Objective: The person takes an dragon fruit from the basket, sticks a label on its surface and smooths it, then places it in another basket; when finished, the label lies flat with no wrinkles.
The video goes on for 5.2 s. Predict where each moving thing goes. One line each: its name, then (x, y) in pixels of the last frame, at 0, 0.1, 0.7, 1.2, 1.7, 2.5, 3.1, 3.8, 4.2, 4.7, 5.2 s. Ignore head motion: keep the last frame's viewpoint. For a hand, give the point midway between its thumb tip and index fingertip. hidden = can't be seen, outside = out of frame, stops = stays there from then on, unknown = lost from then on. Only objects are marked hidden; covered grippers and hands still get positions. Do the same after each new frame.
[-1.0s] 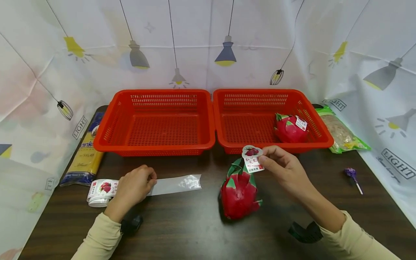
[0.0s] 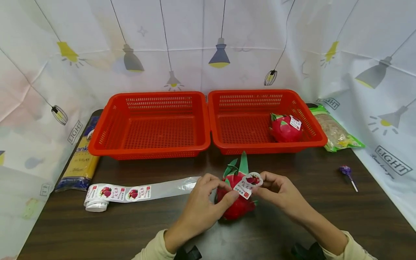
red dragon fruit with green leaves: (237, 196) (238, 196) (237, 195) (236, 194) (235, 194) (235, 192) (234, 191) (234, 192) (234, 199) (239, 191) (250, 118)
white printed fruit label sticker: (248, 185) (248, 186) (247, 194) (243, 194) (241, 193) (238, 190) (236, 190) (236, 192) (236, 200) (242, 192) (251, 115)
left hand: (240, 191) (243, 191) (243, 201) (239, 201) (240, 192) (243, 184) (242, 186) (241, 189) (242, 195) (249, 187) (256, 119)
right hand: (259, 186) (259, 188) (260, 192) (256, 191) (255, 185) (253, 184) (266, 174) (325, 133) (324, 135) stops

